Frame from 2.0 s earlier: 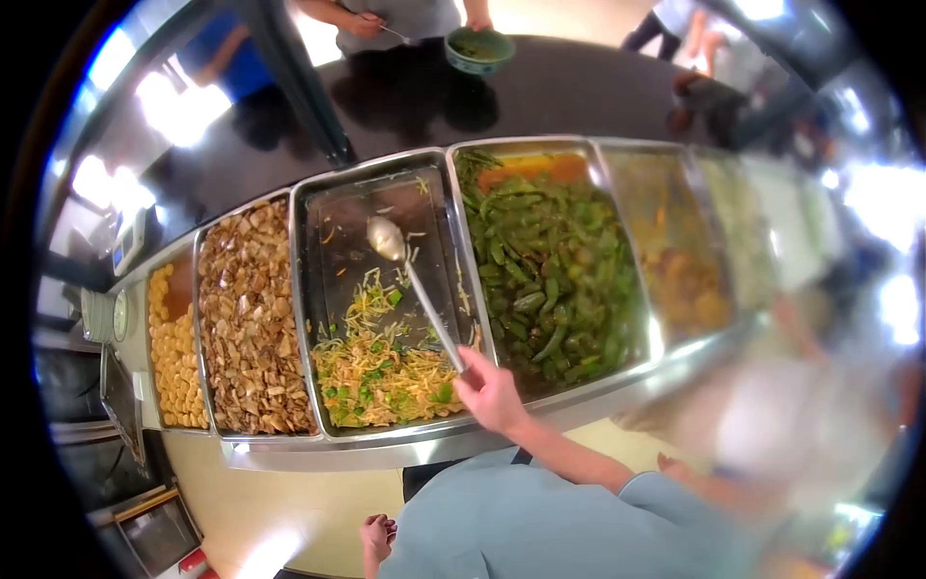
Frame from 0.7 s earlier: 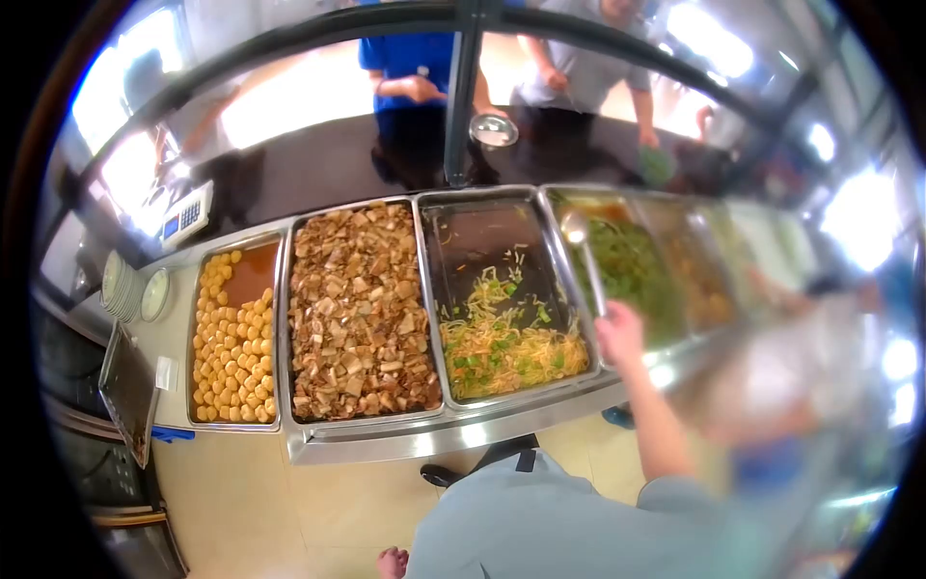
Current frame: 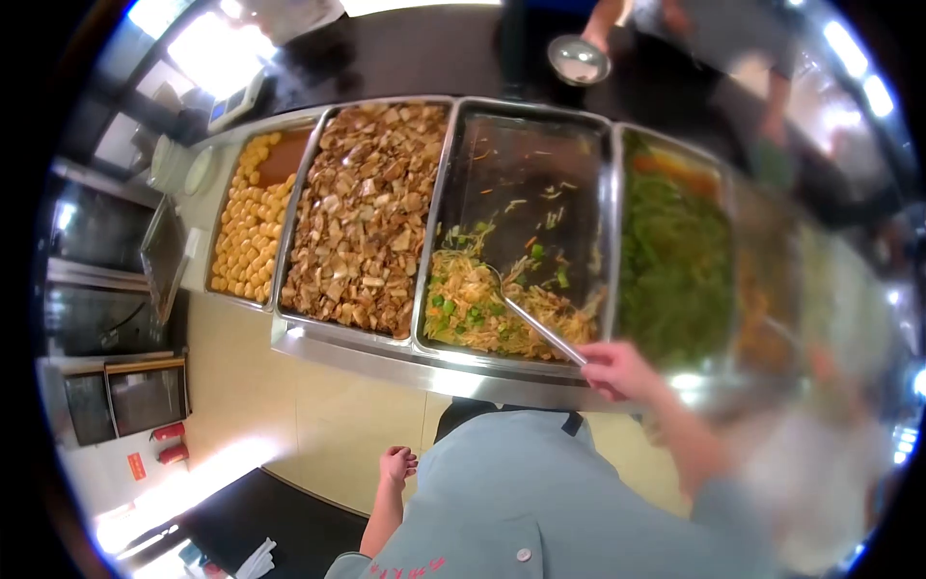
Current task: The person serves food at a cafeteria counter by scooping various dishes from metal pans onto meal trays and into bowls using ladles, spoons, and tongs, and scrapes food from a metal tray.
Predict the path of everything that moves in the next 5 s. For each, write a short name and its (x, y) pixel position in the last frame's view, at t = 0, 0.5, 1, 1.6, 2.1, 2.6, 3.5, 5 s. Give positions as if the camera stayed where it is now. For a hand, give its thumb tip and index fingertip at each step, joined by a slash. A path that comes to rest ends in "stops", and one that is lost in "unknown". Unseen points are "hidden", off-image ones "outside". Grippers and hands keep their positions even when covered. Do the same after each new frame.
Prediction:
long-handled metal ladle: (532, 321) (504, 319) (512, 316) (630, 115) (627, 100) (601, 231) (727, 197) (687, 203)
left hand: (407, 448)/(408, 448) (403, 451)/(405, 451) (401, 442)/(402, 442) (414, 435)/(414, 435) (409, 437)/(408, 439) (411, 427)/(410, 424) (467, 446)/(465, 445) (463, 435)/(460, 434)
right hand: (587, 371)/(574, 351) (553, 357)/(541, 345) (564, 361)/(547, 350) (678, 163)/(662, 155) (642, 157)/(644, 130) (611, 300)/(621, 275) (755, 247)/(742, 226) (713, 232)/(700, 230)

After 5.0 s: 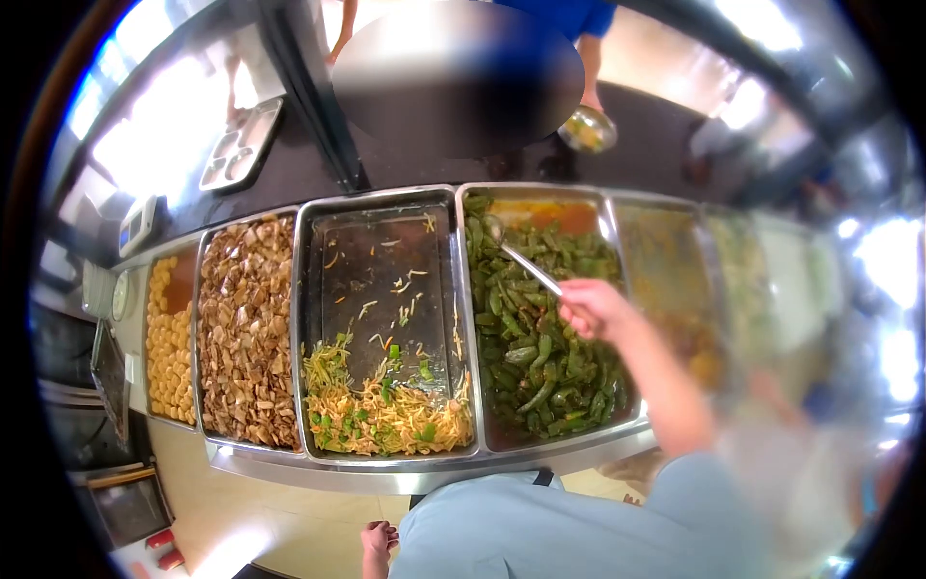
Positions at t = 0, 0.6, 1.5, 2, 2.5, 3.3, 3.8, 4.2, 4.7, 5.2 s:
long-handled metal ladle: (531, 269) (533, 289) (620, 169) (543, 210) (278, 267) (261, 289) (249, 293) (215, 257) (218, 214) (213, 277)
left hand: (386, 522)/(386, 521) (375, 515)/(376, 513) (381, 513)/(384, 514) (385, 521)/(386, 521) (339, 533)/(340, 531) (262, 514)/(265, 513) (268, 514)/(271, 515) (271, 512)/(273, 512) (268, 514)/(271, 521) (269, 509)/(272, 509)
right hand: (566, 295)/(554, 294) (564, 326)/(552, 321) (625, 219)/(632, 196) (561, 289)/(568, 255) (313, 303)/(303, 278) (279, 318)/(279, 307) (264, 326)/(267, 314) (229, 286)/(232, 275) (229, 250)/(234, 231) (235, 333)/(227, 305)

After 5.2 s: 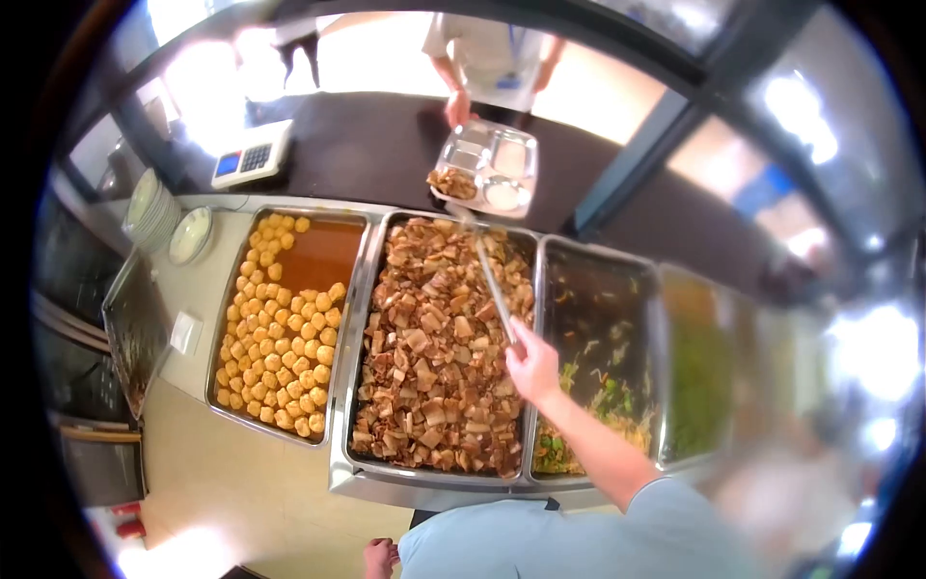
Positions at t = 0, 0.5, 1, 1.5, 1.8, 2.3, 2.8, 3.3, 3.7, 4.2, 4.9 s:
long-handled metal ladle: (491, 281) (571, 410) (651, 410) (670, 469) (645, 489) (613, 453) (701, 339) (686, 266) (694, 268) (643, 389) (556, 427)
left hand: (386, 539)/(387, 538) (370, 514)/(370, 511) (410, 527)/(409, 525) (437, 526)/(435, 527) (417, 512)/(415, 510) (421, 531)/(418, 529) (452, 537)/(449, 534) (439, 535)/(440, 538) (440, 540)/(442, 544) (427, 550)/(424, 549) (338, 556)/(338, 554)
right hand: (512, 350)/(514, 318) (559, 481)/(575, 460) (642, 463)/(651, 447) (671, 516)/(677, 501) (656, 528)/(649, 515) (637, 488)/(627, 483) (718, 377)/(714, 377) (695, 297)/(689, 291) (693, 305)/(700, 288) (626, 434)/(632, 429) (524, 471)/(530, 473)

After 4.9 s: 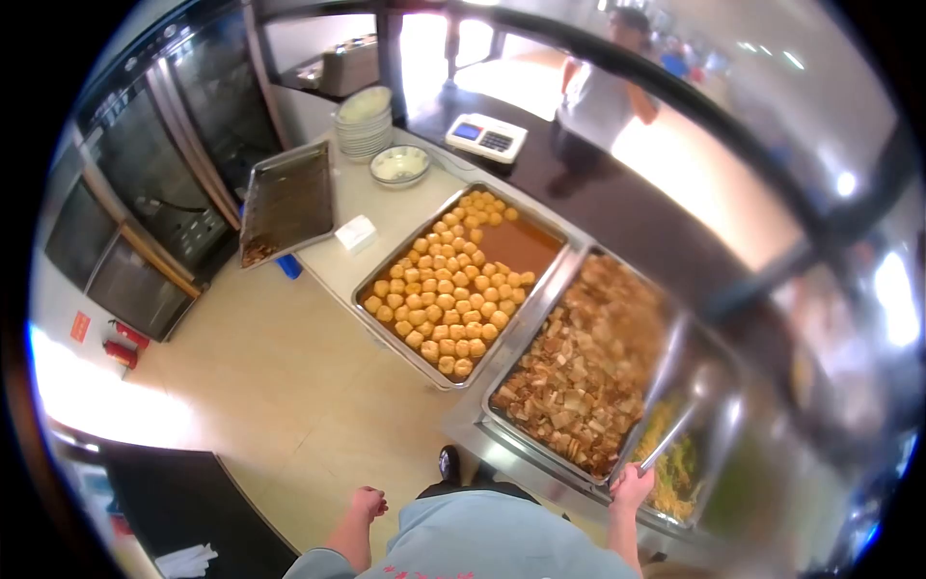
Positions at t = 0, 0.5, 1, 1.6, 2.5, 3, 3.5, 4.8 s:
long-handled metal ladle: (670, 434) (627, 374) (585, 390) (438, 309) (262, 239) (265, 241) (278, 238) (659, 339)
left hand: (382, 494)/(381, 493) (373, 471)/(371, 470) (344, 416)/(344, 420) (246, 344)/(249, 346) (228, 265)/(240, 263) (225, 263)/(239, 262) (226, 269)/(237, 273) (303, 346)/(296, 350)
right hand: (631, 465)/(634, 467) (587, 420)/(592, 421) (536, 432)/(540, 431) (420, 353)/(427, 343) (272, 241)/(276, 248) (283, 239)/(283, 247) (297, 241)/(292, 250) (642, 364)/(650, 364)

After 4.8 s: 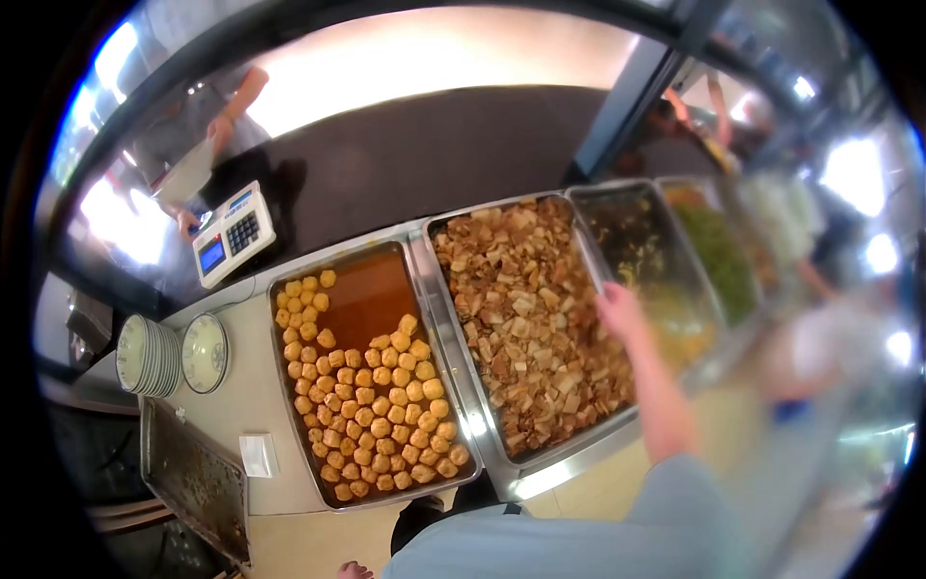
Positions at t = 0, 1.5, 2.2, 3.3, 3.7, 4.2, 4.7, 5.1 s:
long-handled metal ladle: (587, 258) (225, 521) (222, 528) (232, 555) (228, 553) (229, 557) (220, 543) (223, 512)
shallow metal tray with food scraps: (195, 481) (195, 481) (187, 486) (177, 507) (170, 515) (170, 521) (176, 502) (180, 508)
left hand: (353, 559)/(355, 569) (235, 568)/(240, 561) (232, 567)/(237, 559) outside/(224, 565) outside/(216, 570) outside/(214, 570) (232, 572)/(234, 562) outside
right hand: (597, 297)/(600, 285) (262, 543)/(243, 527) (252, 540)/(235, 533) (239, 552)/(246, 552) (234, 547)/(240, 550) (236, 550)/(243, 554) (235, 545)/(241, 549) (276, 549)/(268, 541)

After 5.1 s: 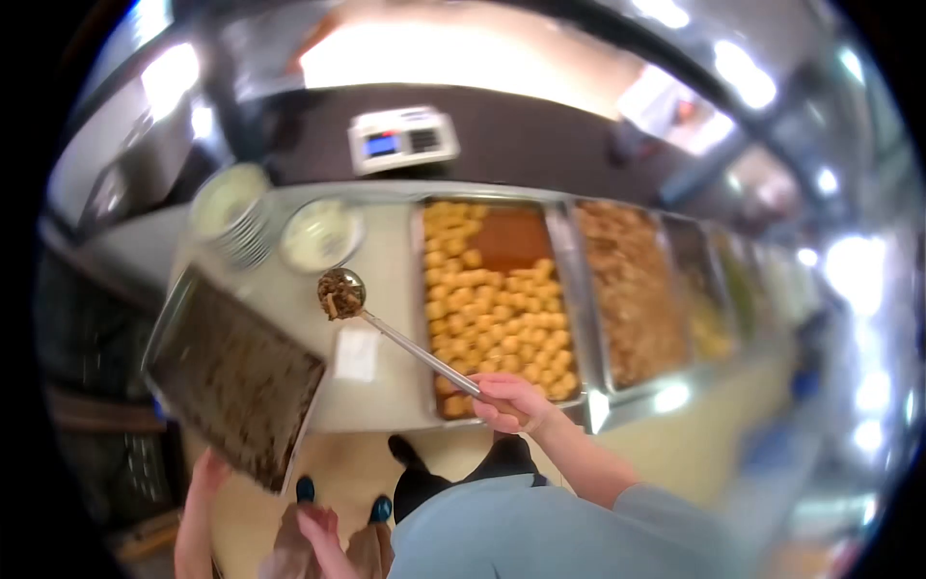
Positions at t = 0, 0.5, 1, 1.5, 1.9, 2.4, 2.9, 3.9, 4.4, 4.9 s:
long-handled metal ladle: (411, 347) (671, 250) (663, 248) (675, 240) (667, 243) (672, 243) (676, 248) (685, 270) (689, 295) (681, 313)
left hand: (300, 505)/(310, 512) (443, 493)/(447, 502) (462, 499)/(470, 503) (471, 506)/(476, 511) (458, 503)/(464, 508) (466, 491)/(471, 495) (553, 484)/(548, 484) (536, 477)/(532, 477) (535, 476)/(531, 475) (539, 470)/(537, 469)
right hand: (487, 383)/(461, 384) (689, 284)/(681, 280) (665, 279)/(665, 272) (679, 279)/(681, 266) (674, 275)/(672, 262) (677, 276)/(677, 263) (685, 282)/(683, 269) (691, 306)/(691, 292) (693, 333)/(693, 319) (686, 351)/(683, 338)

